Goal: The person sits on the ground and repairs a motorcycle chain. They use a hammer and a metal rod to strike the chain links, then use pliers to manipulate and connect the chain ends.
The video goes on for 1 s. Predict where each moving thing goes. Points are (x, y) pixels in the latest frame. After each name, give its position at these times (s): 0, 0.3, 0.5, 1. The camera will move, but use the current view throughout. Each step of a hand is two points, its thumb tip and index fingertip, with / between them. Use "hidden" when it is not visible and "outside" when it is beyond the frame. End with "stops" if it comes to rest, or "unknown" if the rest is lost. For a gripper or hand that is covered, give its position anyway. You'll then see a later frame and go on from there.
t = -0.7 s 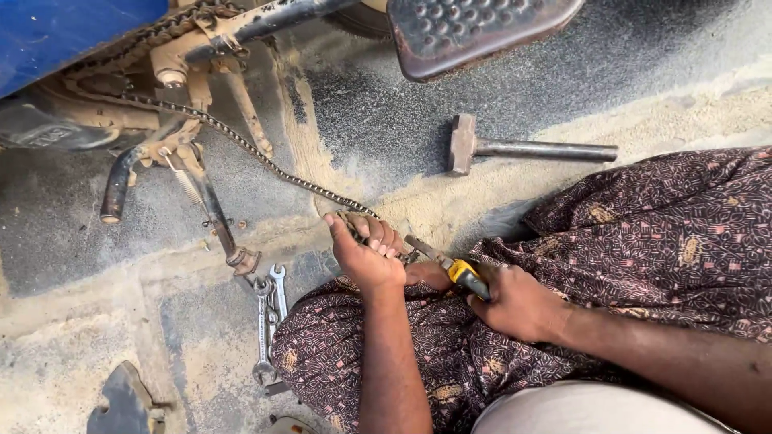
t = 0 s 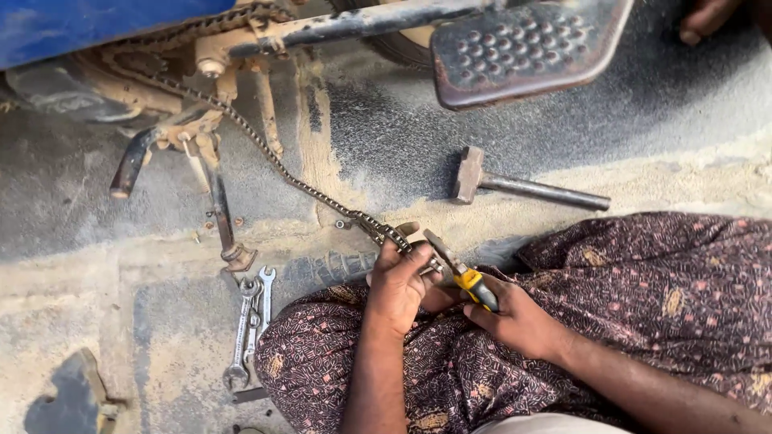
motorcycle chain: (293, 181) (281, 182) (275, 184) (273, 180)
left hand: (423, 250)/(415, 226) (432, 262)/(399, 215) (435, 262)/(397, 210) (432, 259)/(398, 208)
right hand: (466, 312)/(459, 284) (474, 313)/(460, 298) (480, 315)/(466, 296) (481, 312)/(476, 290)

